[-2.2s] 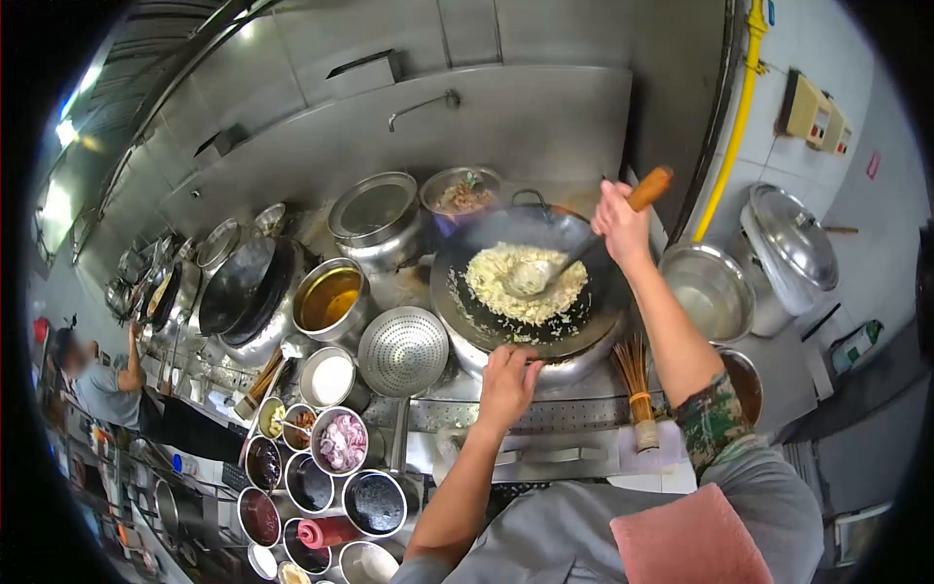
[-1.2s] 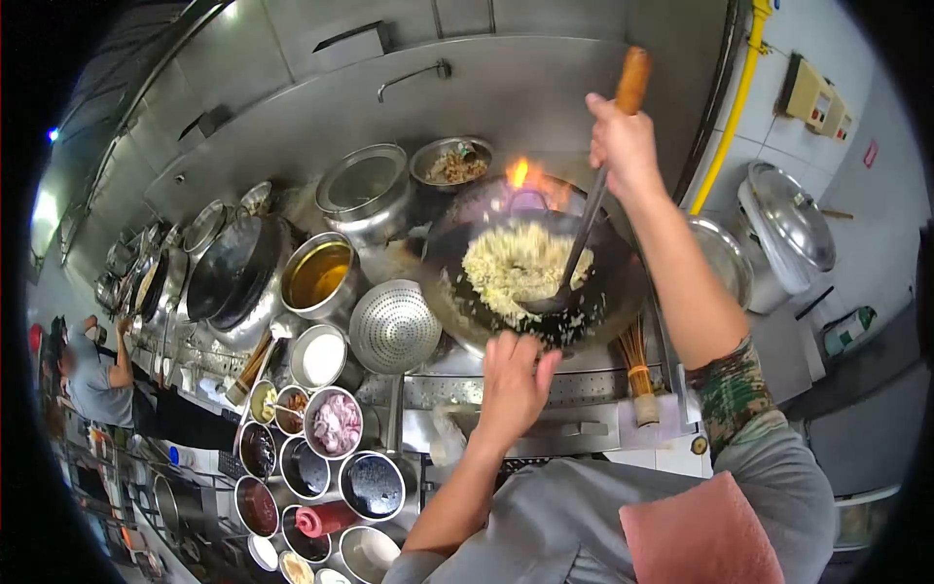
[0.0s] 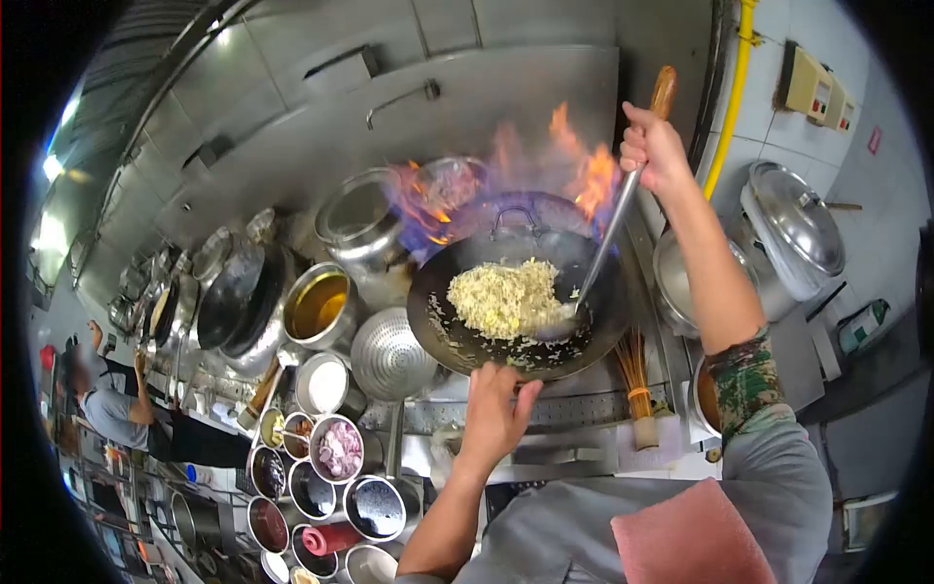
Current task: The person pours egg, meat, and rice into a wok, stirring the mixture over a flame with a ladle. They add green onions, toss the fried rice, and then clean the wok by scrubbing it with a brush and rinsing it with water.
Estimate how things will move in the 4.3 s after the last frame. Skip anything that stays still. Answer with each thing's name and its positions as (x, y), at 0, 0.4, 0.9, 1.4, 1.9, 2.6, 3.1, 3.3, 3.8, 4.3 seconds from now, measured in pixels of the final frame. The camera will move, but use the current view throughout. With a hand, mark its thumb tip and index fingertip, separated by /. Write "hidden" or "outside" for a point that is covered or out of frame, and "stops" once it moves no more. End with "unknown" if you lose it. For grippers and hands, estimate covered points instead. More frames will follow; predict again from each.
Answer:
black wok: (518, 302) (520, 320) (511, 290) (519, 279) (518, 310) (513, 284) (515, 280) (515, 280) (515, 280) (503, 288)
steel ladle with wooden handle: (613, 226) (595, 227) (575, 203) (538, 215) (560, 214) (571, 192) (540, 214) (580, 232) (550, 340) (581, 317)
gray cloth: (444, 456) (444, 456) (444, 456) (444, 456) (444, 456) (444, 456) (456, 454) (454, 455) (430, 428) (486, 399)
left hand: (536, 385)/(522, 384) (531, 440)/(517, 436) (514, 381)/(499, 378) (523, 372)/(511, 368) (528, 438)/(515, 432) (511, 377)/(496, 359) (462, 455)/(445, 454) (468, 455)/(455, 452) (396, 421)/(431, 404) (472, 352)/(507, 358)
right hand: (626, 104)/(648, 131) (626, 111)/(643, 141) (572, 81)/(595, 114) (542, 130)/(554, 149) (559, 104)/(576, 129) (570, 75)/(595, 106) (528, 131)/(537, 144) (585, 143)/(604, 167) (596, 370)/(574, 377) (639, 385)/(636, 347)

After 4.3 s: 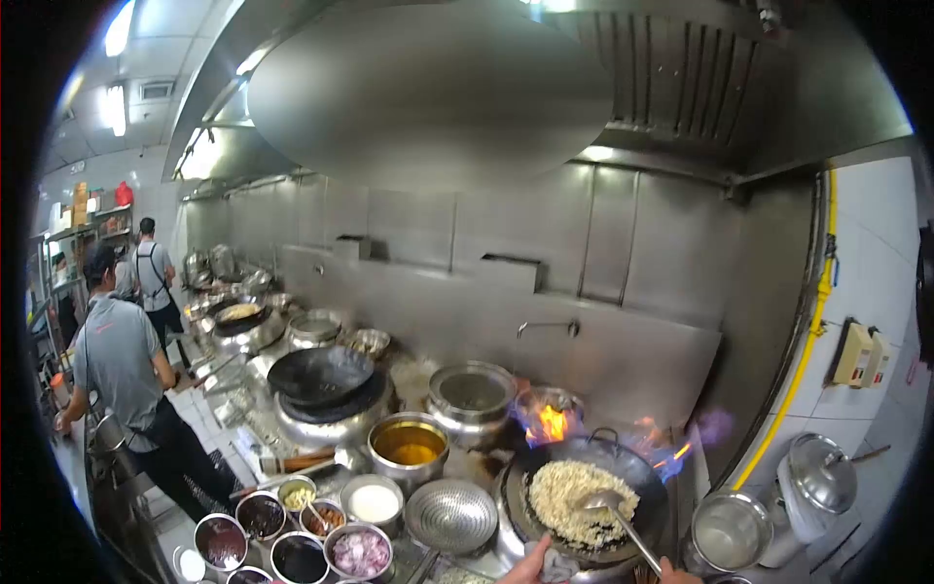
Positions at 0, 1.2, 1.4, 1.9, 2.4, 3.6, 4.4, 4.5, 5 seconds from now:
black wok: (587, 501) (599, 507) (592, 525) (589, 516) (595, 495) (594, 521) (596, 496) (595, 495) (593, 527)
steel ladle with wooden handle: (633, 536) (664, 546) (666, 540) (674, 534) (648, 527) (675, 535) (649, 547) (665, 539) (667, 545)
gray cloth: (553, 566) (575, 569) outside outside (571, 564) outside (566, 559) (571, 563) outside
left hand: (553, 534)/(570, 549) (575, 559)/(578, 560) outside (558, 581)/(564, 582) (568, 549)/(573, 553) outside (567, 543)/(570, 544) (571, 548)/(574, 549) outside
right hand: outside/(665, 564) (709, 570)/(702, 550) (708, 572)/(704, 551) (713, 569)/(714, 545) (666, 558)/(670, 539) (707, 576)/(708, 555) (692, 579)/(684, 557) (713, 566)/(705, 546) (716, 571)/(711, 551)

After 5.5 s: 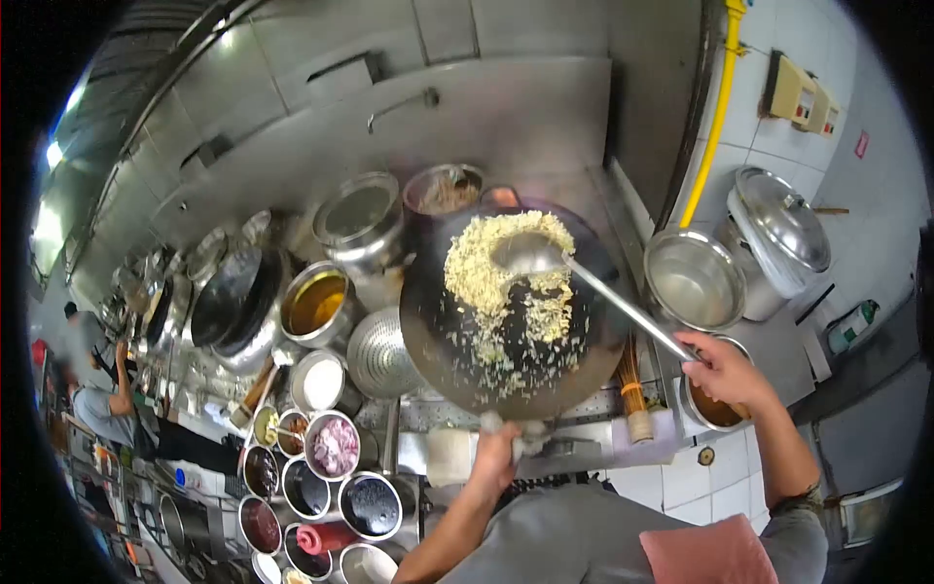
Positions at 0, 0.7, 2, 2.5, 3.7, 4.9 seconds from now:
black wok: (514, 310) (511, 269) (509, 279) (512, 283) (508, 296) (524, 358)
steel ladle with wooden handle: (620, 302) (583, 320) (608, 315) (604, 306) (646, 279) (610, 400)
gray cloth: (522, 437) (514, 364) (511, 373) (512, 379) (515, 421) (528, 479)
left hand: (516, 416)/(520, 400) (508, 349)/(516, 341) (506, 354)/(515, 352) (509, 362)/(520, 359) (510, 404)/(511, 387) (530, 464)/(537, 453)
right hand: (685, 359)/(676, 330) (631, 354)/(625, 336) (646, 335)/(633, 332) (649, 333)/(637, 308) (692, 357)/(689, 326) (642, 436)/(634, 439)

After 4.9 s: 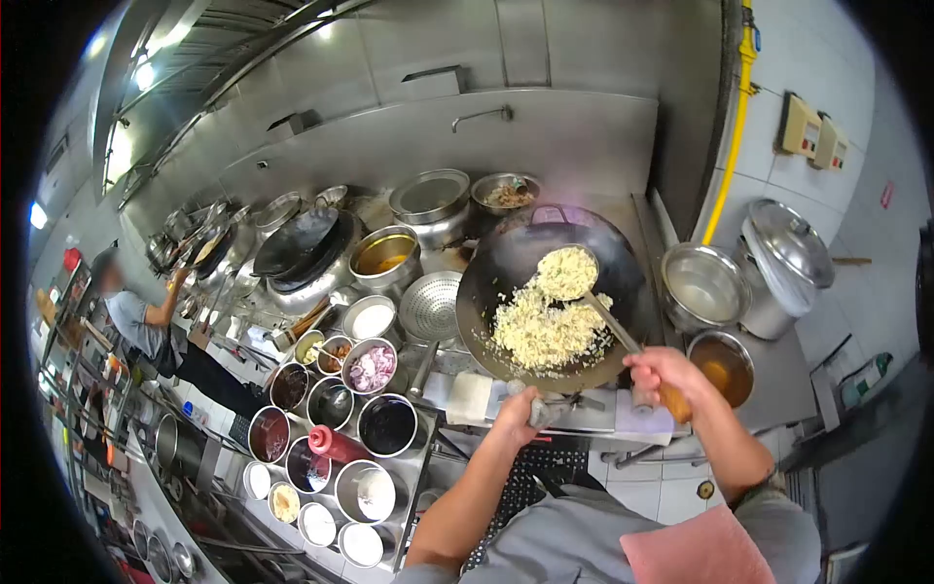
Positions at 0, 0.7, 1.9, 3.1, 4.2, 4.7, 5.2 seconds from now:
black wok: (552, 299) (544, 306) outside outside hidden hidden hidden
steel ladle with wooden handle: (613, 326) (617, 327) outside outside hidden hidden hidden
gray cloth: (537, 409) (532, 420) outside outside outside hidden outside
left hand: (542, 392)/(549, 387) (532, 399)/(540, 392) outside outside outside outside outside
right hand: (637, 362)/(630, 366) (666, 360)/(648, 368) outside outside outside unknown

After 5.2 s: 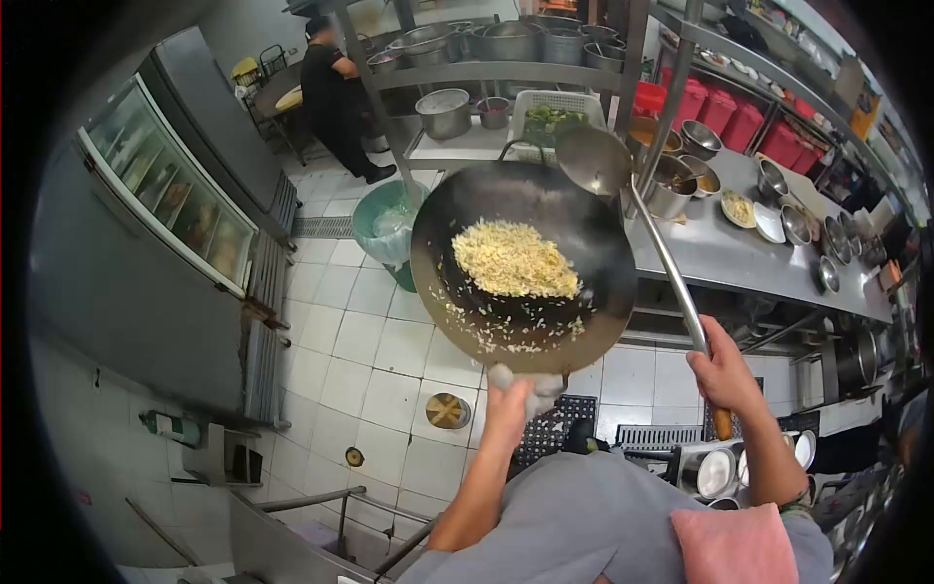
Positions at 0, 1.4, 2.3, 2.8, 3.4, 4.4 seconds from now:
black wok: (522, 269) (696, 283) (671, 289) (603, 294) (479, 315) hidden
steel ladle with wooden handle: (664, 258) (796, 296) (790, 256) (690, 315) (615, 316) hidden
gray cloth: (537, 391) (623, 382) (593, 398) (541, 417) (505, 424) hidden
left hand: (529, 383)/(523, 365) (623, 363)/(628, 364) (592, 387)/(589, 376) (525, 390)/(537, 388) (499, 416)/(494, 402) unknown
right hand: (693, 357)/(691, 322) (804, 329)/(795, 322) (778, 277)/(787, 274) (717, 426)/(719, 394) (638, 400)/(633, 382) unknown

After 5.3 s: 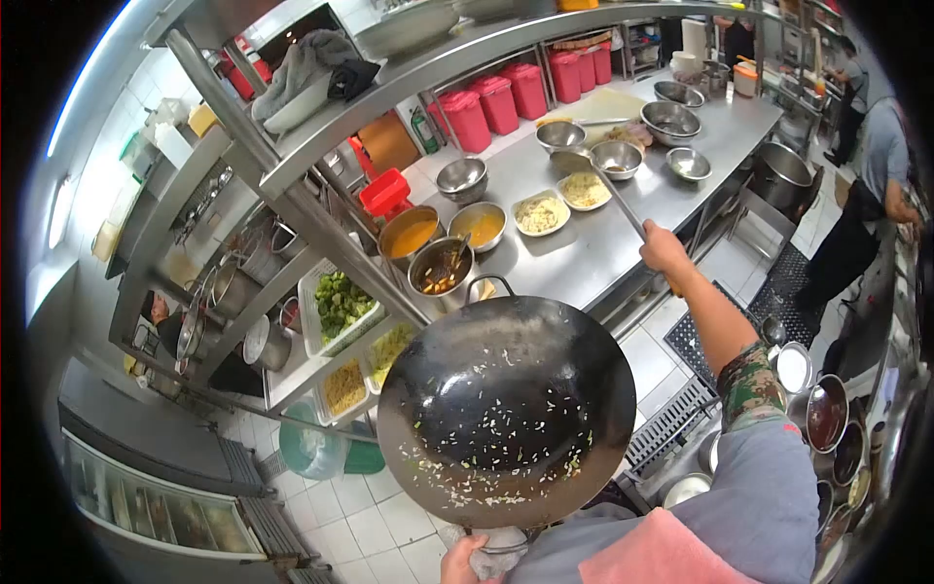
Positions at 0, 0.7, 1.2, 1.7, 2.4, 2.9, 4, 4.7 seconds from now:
black wok: (506, 412) (507, 383) (726, 539) hidden hidden hidden hidden hidden
steel ladle with wooden handle: (620, 201) (672, 246) hidden hidden hidden hidden hidden hidden
gray cloth: (498, 552) (432, 521) outside hidden hidden hidden outside hidden
left hand: (496, 561)/(479, 535) (444, 506)/(456, 494) outside unknown
right hand: (650, 245)/(648, 234) (688, 291)/(674, 284) unknown

